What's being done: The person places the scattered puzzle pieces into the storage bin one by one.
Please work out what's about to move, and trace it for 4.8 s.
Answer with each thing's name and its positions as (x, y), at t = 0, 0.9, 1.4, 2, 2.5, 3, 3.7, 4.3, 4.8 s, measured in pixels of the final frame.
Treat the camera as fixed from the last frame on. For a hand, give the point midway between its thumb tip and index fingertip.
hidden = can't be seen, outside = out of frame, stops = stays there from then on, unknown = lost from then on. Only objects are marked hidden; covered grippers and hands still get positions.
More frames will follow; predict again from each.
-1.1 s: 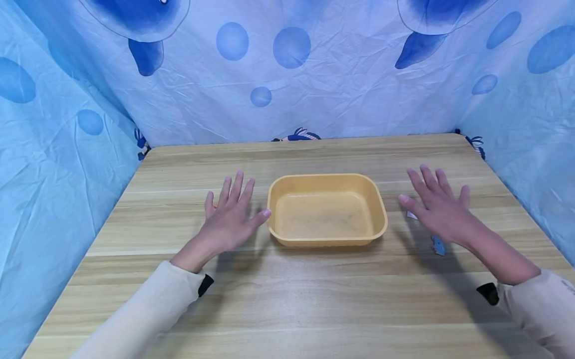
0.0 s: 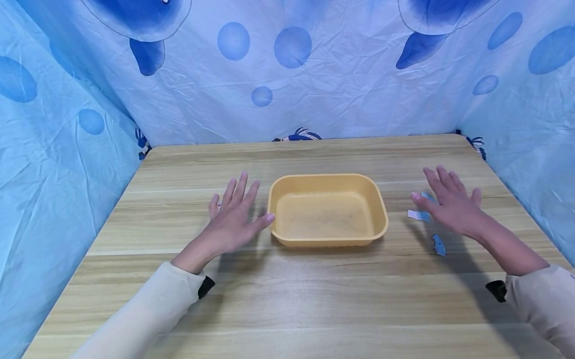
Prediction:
left hand: (259, 198) (266, 207) (270, 212) (272, 216) stops
right hand: (419, 180) (430, 183) (436, 185) (436, 190) (435, 191) (433, 191) (432, 190) stops

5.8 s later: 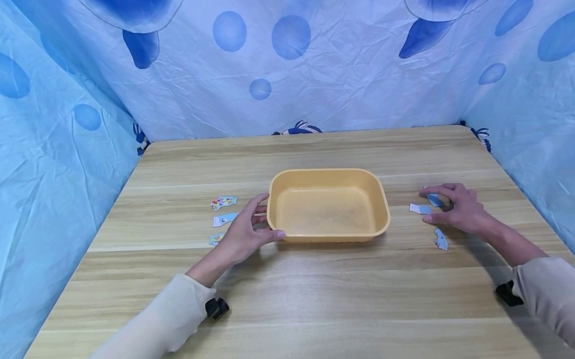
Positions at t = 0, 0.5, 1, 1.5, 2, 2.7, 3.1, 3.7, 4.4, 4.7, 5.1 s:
pink and blue puzzle piece: (420, 208) (420, 208) (420, 208) (418, 207) (412, 198) (409, 188) (402, 180) (390, 172) (365, 167) (351, 169) (336, 165)
right hand: (419, 205) (419, 207) (421, 210) (418, 210) (413, 199) (409, 189) (404, 182) (389, 174) (364, 171) (352, 172) (337, 168)

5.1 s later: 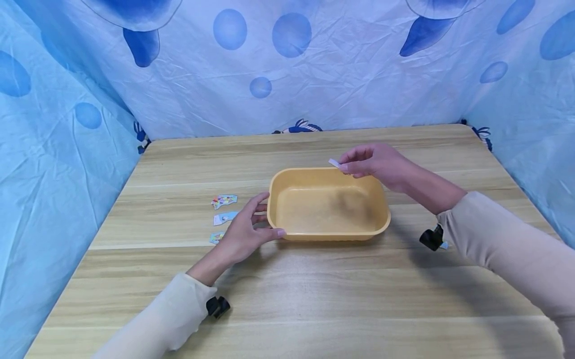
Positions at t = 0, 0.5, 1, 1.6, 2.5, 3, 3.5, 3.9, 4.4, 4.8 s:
pink and blue puzzle piece: (336, 164) (320, 169) (307, 168) (300, 179) (289, 191) (294, 202) stops
right hand: (336, 167) (320, 172) (306, 171) (300, 180) (288, 193) (286, 193) (288, 189) (298, 180) (320, 168) (338, 158)

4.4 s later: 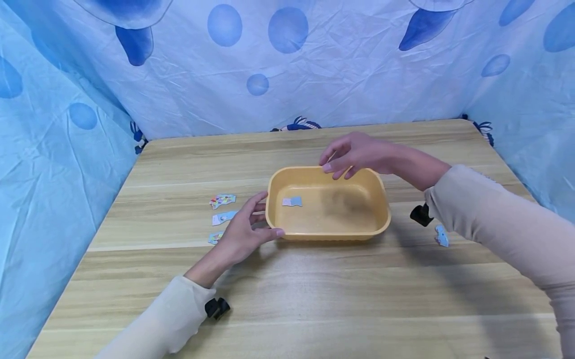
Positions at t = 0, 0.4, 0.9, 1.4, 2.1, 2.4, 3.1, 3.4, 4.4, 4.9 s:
right hand: (318, 167) (337, 156) (366, 147) (396, 149) (418, 156) (423, 163) (432, 183) (431, 190) (425, 192) (425, 191)

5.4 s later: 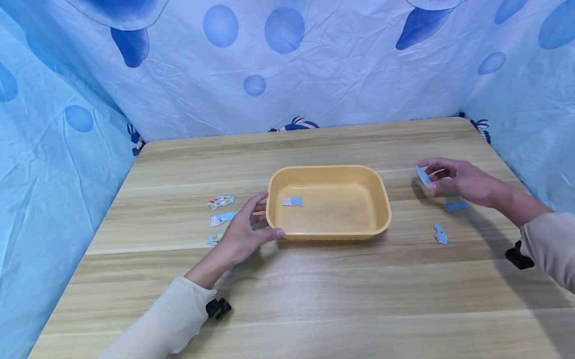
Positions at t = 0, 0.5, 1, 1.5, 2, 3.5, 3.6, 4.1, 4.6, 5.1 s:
pointed blue puzzle piece: (423, 176) (416, 162) (397, 152) (359, 157) (336, 167) (311, 191) (311, 191) (316, 198) stops
right hand: (420, 174) (415, 162) (393, 152) (353, 156) (329, 167) (305, 193) (306, 193) (306, 192) (308, 177) (327, 169)

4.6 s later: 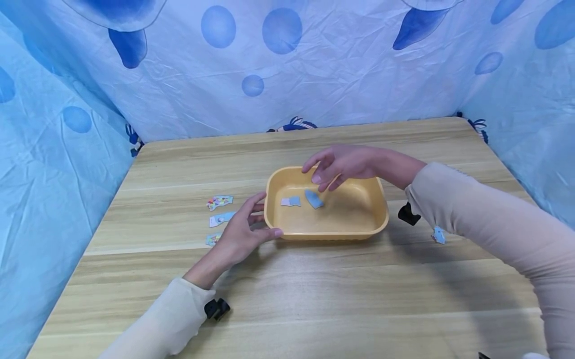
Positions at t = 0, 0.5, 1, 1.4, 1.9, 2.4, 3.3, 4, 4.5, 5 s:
right hand: (305, 178) (324, 169) (340, 162) (357, 157) (384, 156) (410, 165) (447, 187) (458, 206) (456, 211) (461, 211)

